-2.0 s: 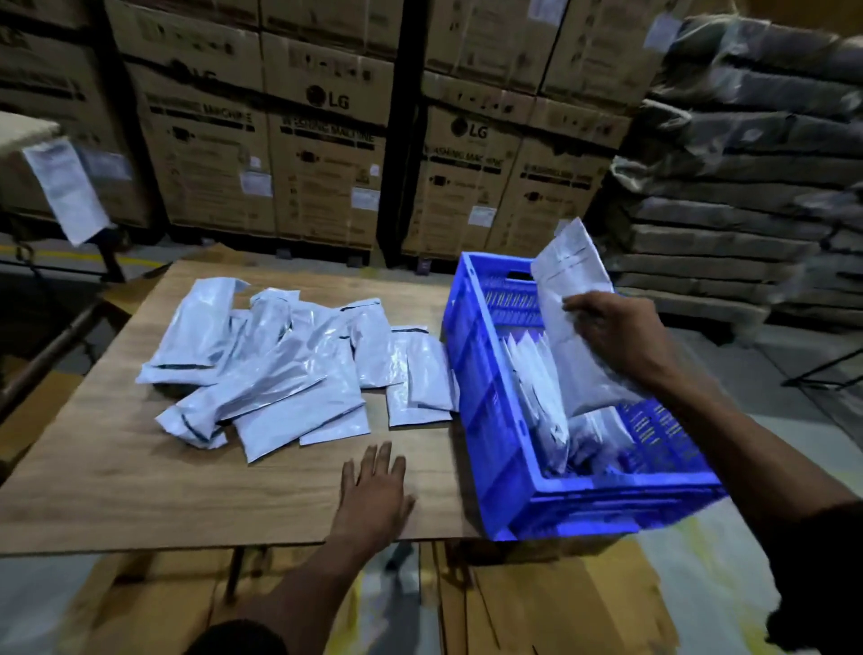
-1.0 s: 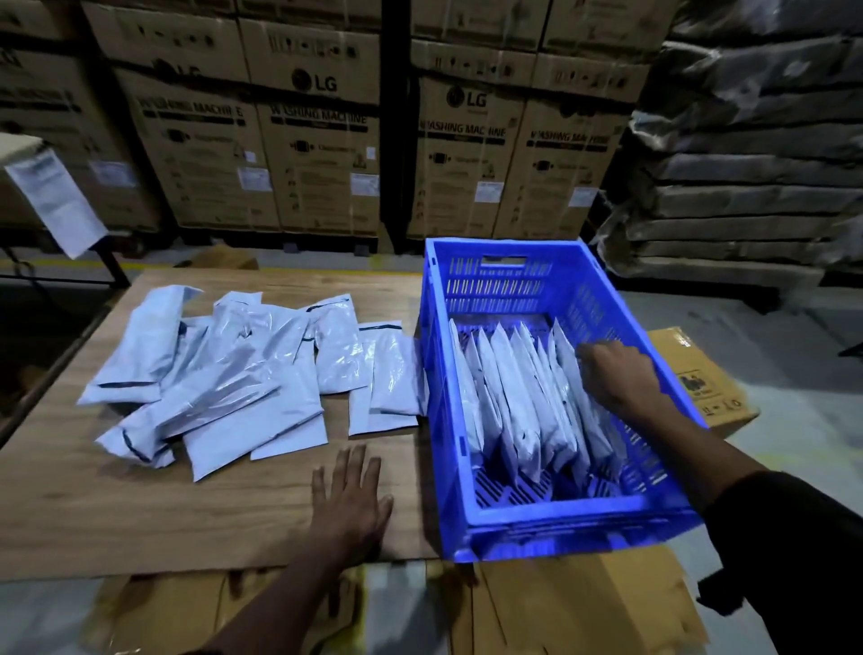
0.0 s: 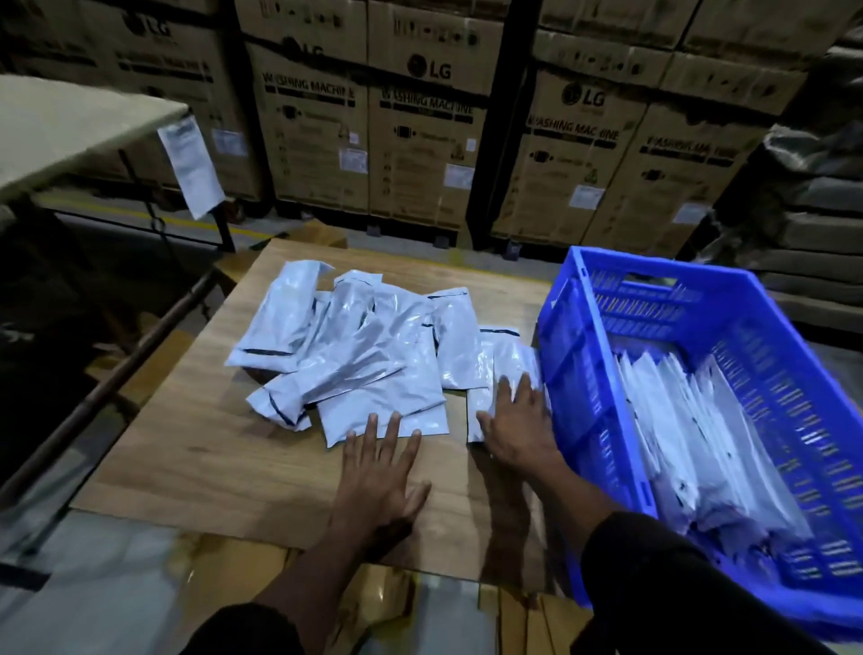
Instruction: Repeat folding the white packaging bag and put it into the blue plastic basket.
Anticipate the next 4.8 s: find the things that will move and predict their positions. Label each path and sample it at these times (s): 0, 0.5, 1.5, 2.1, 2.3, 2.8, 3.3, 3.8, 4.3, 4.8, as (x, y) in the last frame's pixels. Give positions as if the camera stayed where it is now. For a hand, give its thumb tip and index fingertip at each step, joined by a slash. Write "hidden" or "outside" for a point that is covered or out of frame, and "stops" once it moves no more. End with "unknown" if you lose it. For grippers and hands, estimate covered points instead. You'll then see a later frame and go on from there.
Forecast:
white packaging bag: (516, 374) (485, 385) (419, 509) (415, 514) (417, 513) (419, 495) (413, 495) (422, 497) (414, 495) (413, 495)
left hand: (423, 488)/(412, 438) (424, 484)/(414, 433) (410, 522)/(405, 487) (410, 530)/(406, 487) (409, 530)/(405, 491) (398, 523)/(398, 475) (401, 521)/(390, 480) (401, 524)/(394, 477) (401, 524)/(395, 476) (403, 517)/(398, 479)
right hand: (482, 409)/(506, 376) (488, 423)/(494, 377) (422, 528)/(427, 485) (423, 535)/(427, 489) (423, 537)/(428, 492) (425, 510)/(431, 464) (411, 527)/(411, 470) (428, 528)/(441, 477) (421, 518)/(421, 478) (419, 518)/(419, 478)

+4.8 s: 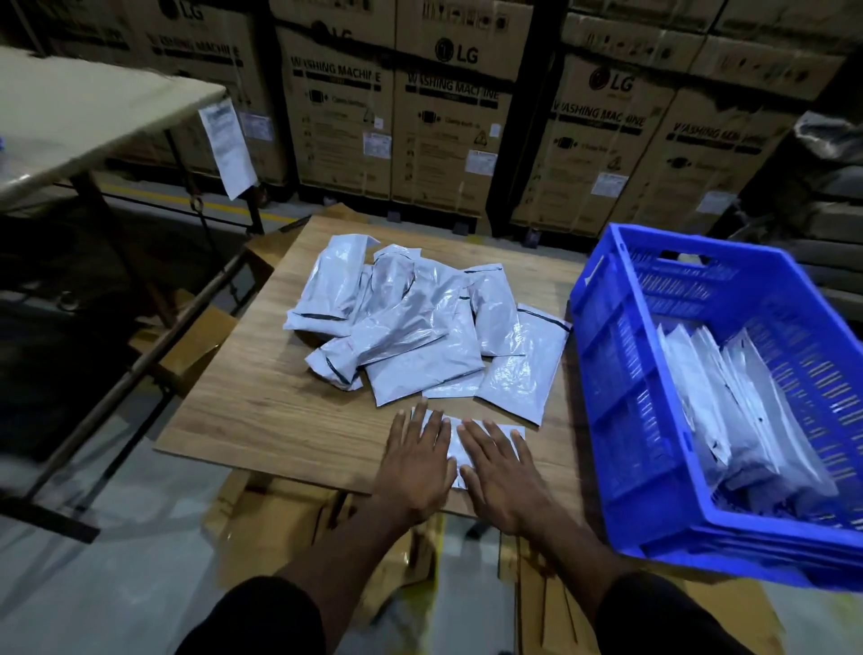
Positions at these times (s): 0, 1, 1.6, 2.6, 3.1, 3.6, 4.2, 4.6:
white packaging bag: (457, 450) (469, 449) (456, 441) (469, 444) (465, 450) (470, 455) (462, 442) (463, 428)
left hand: (450, 468)/(442, 436) (450, 468)/(451, 431) (419, 454)/(440, 434) (452, 471)/(456, 435) (453, 465)/(456, 439) (456, 462)/(453, 436) (408, 477)/(436, 439) (432, 439)/(423, 383)
right hand: (466, 468)/(463, 435) (486, 496)/(485, 488) (474, 496)/(461, 455) (462, 485)/(466, 449) (469, 472)/(469, 436) (474, 499)/(472, 455) (498, 523)/(458, 498) (501, 459)/(471, 449)

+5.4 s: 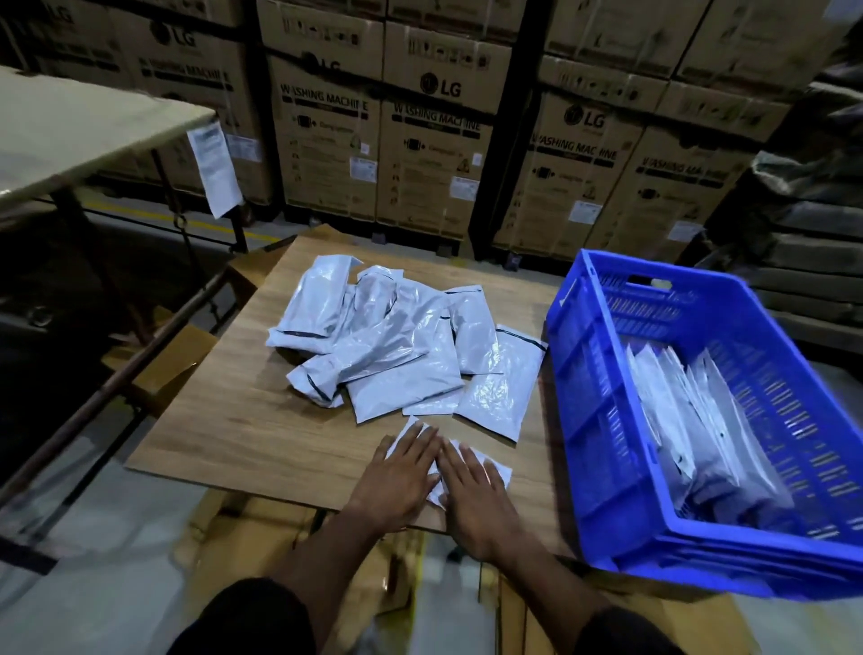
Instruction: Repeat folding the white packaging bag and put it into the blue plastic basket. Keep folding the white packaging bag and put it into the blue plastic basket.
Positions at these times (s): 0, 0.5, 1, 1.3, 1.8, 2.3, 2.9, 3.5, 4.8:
white packaging bag: (444, 467) (442, 473) (442, 470) (454, 469) (455, 458) (445, 452) (573, 372) (766, 368) (762, 435)
left hand: (432, 474)/(429, 445) (432, 483)/(431, 443) (432, 491)/(428, 442) (436, 485)/(430, 438) (445, 495)/(430, 434) (413, 455)/(440, 437) (478, 488)/(472, 453) (530, 495)/(518, 459) (501, 504)/(481, 482)
right hand: (446, 492)/(441, 448) (449, 482)/(450, 449) (452, 498)/(452, 455) (453, 525)/(460, 509) (467, 493)/(470, 492) (461, 526)/(447, 510) (582, 392)/(567, 372) (782, 382)/(758, 367) (684, 375)/(687, 376)

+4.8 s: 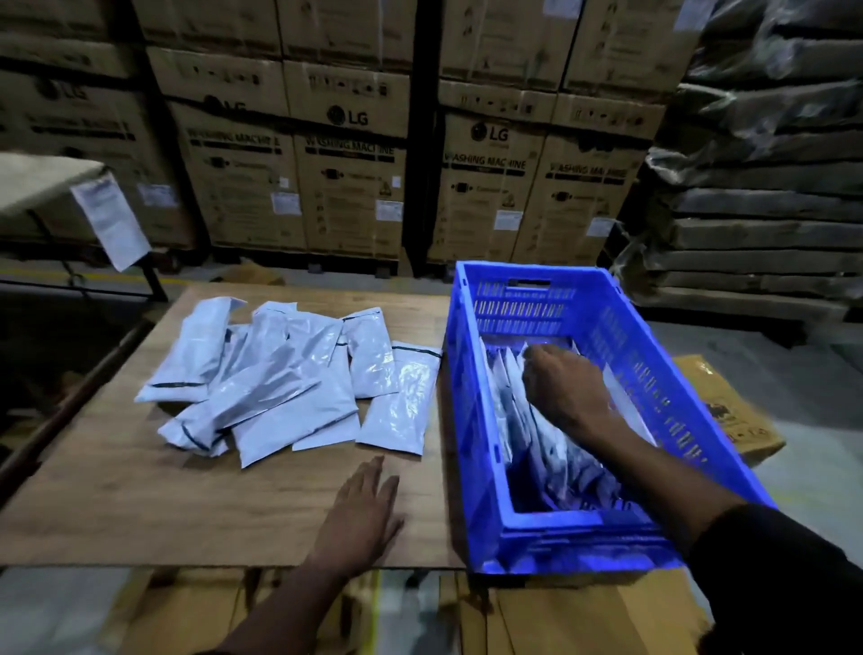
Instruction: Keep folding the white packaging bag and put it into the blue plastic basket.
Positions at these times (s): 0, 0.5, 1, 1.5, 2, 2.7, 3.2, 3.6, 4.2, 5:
white packaging bag with black strip: (402, 398) (405, 392) (408, 421) (393, 471) (395, 507) (326, 522) stops
left hand: (393, 527)/(379, 506) (332, 512)/(311, 461) (326, 513)/(312, 481) (309, 528)/(312, 469) (303, 519)/(303, 466) (292, 527)/(286, 528) (292, 537)/(295, 501) (293, 540)/(297, 503) (276, 532)/(281, 499) (289, 543)/(283, 505)
right hand: (536, 371)/(539, 372) (369, 436)/(377, 412) (352, 479)/(374, 452) (364, 510)/(387, 454) (364, 539)/(390, 479) (309, 544)/(322, 513) (311, 541)/(320, 510) (306, 542)/(318, 504) (290, 534)/(303, 492) (322, 526)/(350, 481)

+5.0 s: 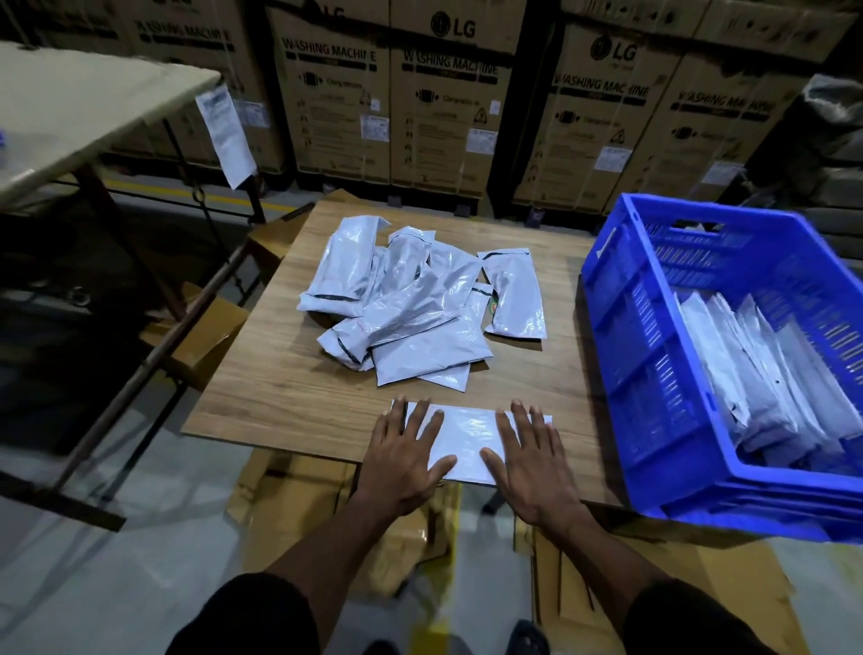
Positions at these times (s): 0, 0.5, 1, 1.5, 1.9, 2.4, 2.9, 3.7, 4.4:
white packaging bag with black strip: (469, 444) (479, 430) (480, 432) (479, 427) (472, 422) (468, 412) (491, 440) (480, 439) (483, 440)
left hand: (450, 458)/(435, 424) (453, 441)/(448, 408) (452, 445)/(441, 406) (449, 444)/(441, 403) (453, 463)/(434, 412) (408, 446)/(421, 401) (449, 442)/(449, 402) (455, 438)/(454, 411) (460, 446)/(455, 412)
right hand: (488, 448)/(501, 411) (464, 446)/(464, 416) (508, 450)/(520, 406) (487, 463)/(499, 417) (497, 455)/(500, 451) (485, 473)/(475, 464) (523, 409)/(503, 420) (467, 454)/(468, 428) (501, 451)/(517, 412)

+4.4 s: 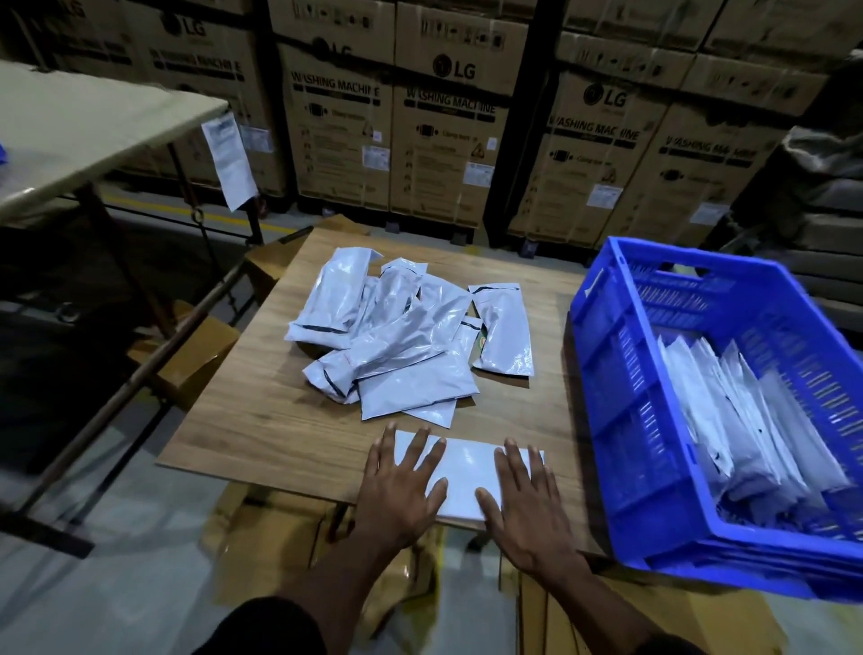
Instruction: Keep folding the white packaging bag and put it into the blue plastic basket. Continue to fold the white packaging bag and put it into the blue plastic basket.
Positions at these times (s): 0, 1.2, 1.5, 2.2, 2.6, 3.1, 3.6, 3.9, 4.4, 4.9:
white packaging bag with black strip: (465, 477) (465, 472) (453, 459) (509, 429) (658, 340) (853, 357) (858, 387) (834, 406) (806, 412) (829, 405)
left hand: (442, 482)/(438, 446) (438, 485)/(437, 449) (402, 520)/(423, 469) (442, 473)/(420, 409) (509, 479)/(500, 437) (553, 471)/(543, 431) (552, 473)/(532, 452) (557, 454)/(530, 448) (555, 456)/(531, 448) (549, 477)/(529, 447)
right hand: (483, 489)/(501, 449) (481, 513)/(484, 507) (484, 495)/(480, 486) (522, 444)/(501, 435) (667, 356)/(655, 334) (851, 368)/(836, 347) (857, 405)/(835, 393) (836, 419)/(817, 414) (802, 434)/(790, 429) (770, 384)/(771, 388)

